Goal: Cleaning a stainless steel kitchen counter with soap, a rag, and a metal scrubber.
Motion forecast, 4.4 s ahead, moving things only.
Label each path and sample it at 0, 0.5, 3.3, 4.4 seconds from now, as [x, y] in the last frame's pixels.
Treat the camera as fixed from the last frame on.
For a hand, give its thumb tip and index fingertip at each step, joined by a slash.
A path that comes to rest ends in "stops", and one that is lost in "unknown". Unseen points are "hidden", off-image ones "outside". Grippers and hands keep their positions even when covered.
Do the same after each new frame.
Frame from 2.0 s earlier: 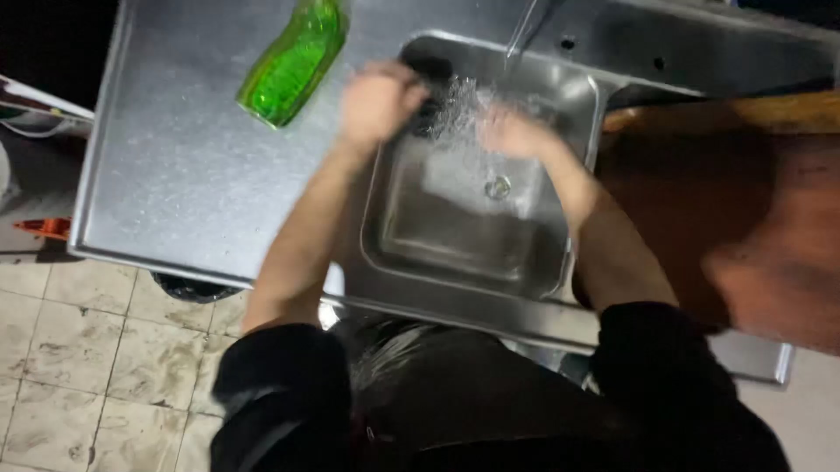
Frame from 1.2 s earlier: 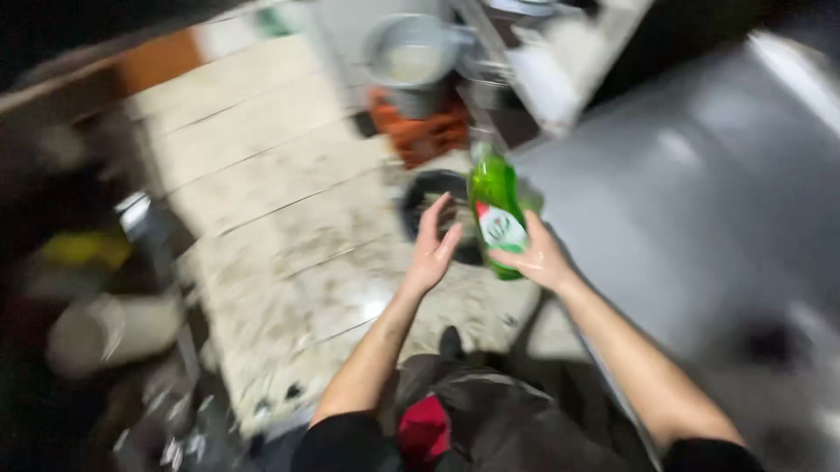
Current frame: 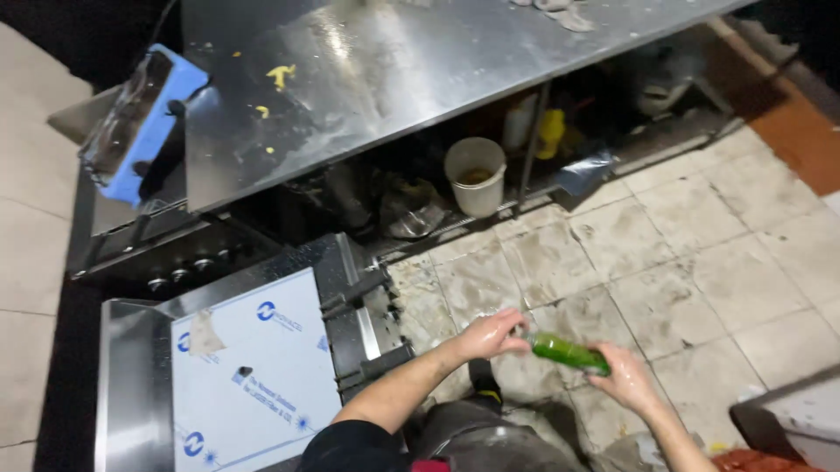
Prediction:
green dish soap bottle: [564, 351] [528, 209] [445, 46] [473, 58]
blue two-burner portable stove: [139, 125] [139, 125] [111, 112] hidden
left hand: [527, 350]/[524, 329] [495, 208]/[491, 197] [141, 150]/[142, 160] [470, 65]/[461, 42]
right hand: [586, 380]/[587, 345] [552, 234]/[547, 209] [442, 53]/[451, 49] [505, 73]/[497, 51]

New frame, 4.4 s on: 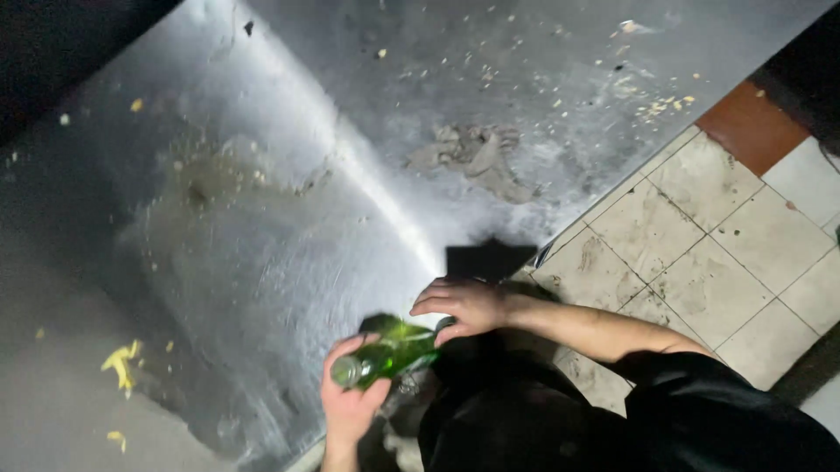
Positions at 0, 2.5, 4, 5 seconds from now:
green dish soap bottle: [387, 357] [712, 407] [709, 300] [655, 402]
gray cleaning rag: [472, 157] [615, 138] [685, 210] outside
left hand: [387, 377]/[361, 341] [691, 390]/[675, 390] [738, 277]/[699, 274] [642, 396]/[619, 390]
right hand: [438, 344]/[414, 309] [600, 161]/[585, 155] [683, 215]/[672, 222] [513, 21]/[509, 13]

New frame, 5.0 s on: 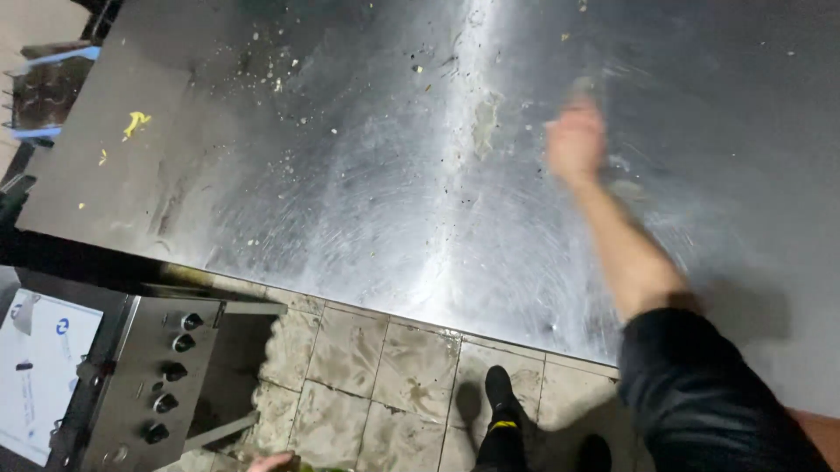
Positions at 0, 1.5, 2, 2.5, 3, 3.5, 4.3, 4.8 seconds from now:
green dish soap bottle: [297, 467] [510, 222] stops
gray cleaning rag: [581, 105] [811, 165] outside outside outside outside outside outside
left hand: [283, 450]/[281, 431] [640, 200]/[639, 169] outside outside outside outside outside outside
right hand: [555, 133]/[563, 124] outside unknown

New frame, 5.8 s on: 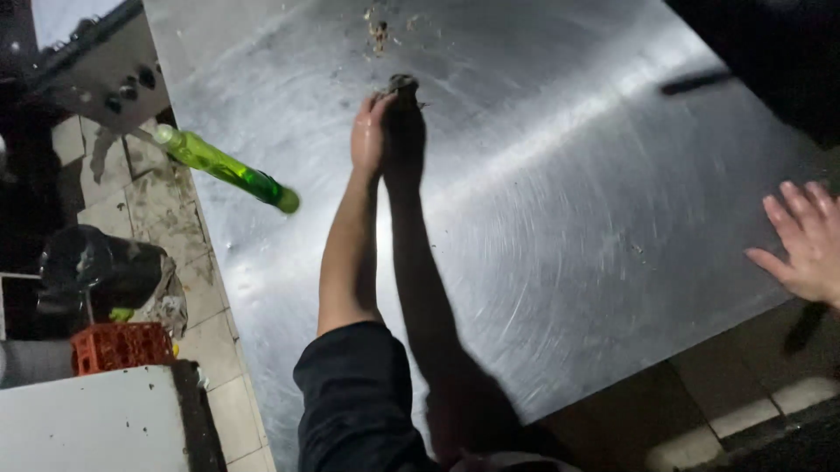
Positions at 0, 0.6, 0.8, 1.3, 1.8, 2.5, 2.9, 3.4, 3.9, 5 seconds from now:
green dish soap bottle: [220, 165] [220, 165] [220, 165] [220, 165] [220, 165] [203, 78] [250, 33] [312, 137] [323, 115] [467, 219]
gray cleaning rag: [394, 102] [430, 319] [406, 349] [439, 314] [421, 236] [299, 239] [377, 148] [465, 300] outside outside
left hand: [390, 109]/[395, 90] [407, 339]/[419, 329] [347, 404]/[369, 397] [177, 368]/[178, 358] [218, 194]/[179, 148] [206, 112]/[206, 69] [236, 67]/outside [282, 142]/[311, 85] [310, 55]/[329, 83] outside
right hand: [751, 246]/[771, 196] [594, 454]/[620, 430] [447, 431]/[459, 410] [480, 322]/[512, 296] [434, 213]/[469, 217] [343, 260]/[372, 263] [411, 156]/[417, 151] [468, 303]/[496, 334] [439, 4]/outside [230, 74]/[243, 68]

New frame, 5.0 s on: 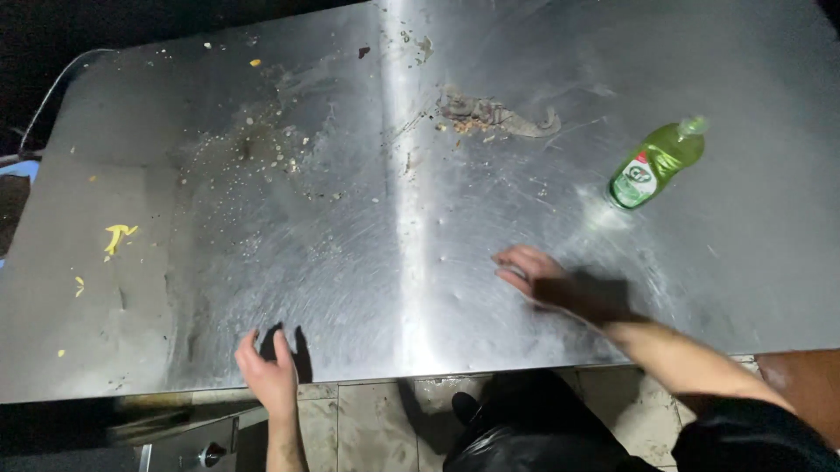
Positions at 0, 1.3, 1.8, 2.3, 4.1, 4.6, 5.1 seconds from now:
gray cleaning rag: [496, 115] [305, 147] [326, 420] [322, 435] [375, 465] [541, 248] [392, 335]
small dark food scrap: [364, 52] [282, 183] [301, 316] outside hidden hidden outside
left hand: [284, 333]/[259, 328] [255, 345]/[236, 348] [284, 453]/[285, 428] outside outside unknown
right hand: [503, 272]/[501, 257] [302, 168]/[282, 159] [297, 450]/[266, 439] [331, 348]/[317, 346] [343, 469]/[329, 469] [558, 213]/[553, 192] [403, 313]/[391, 312]

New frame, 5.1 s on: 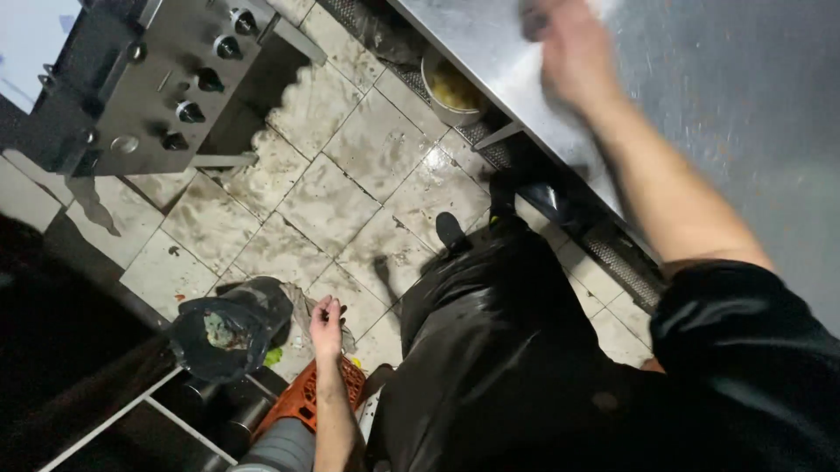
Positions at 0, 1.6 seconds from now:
gray cleaning rag: [549, 39] [771, 40]
left hand: [335, 303]/[331, 297] [235, 123]/[232, 117]
right hand: [559, 38]/[552, 21] outside

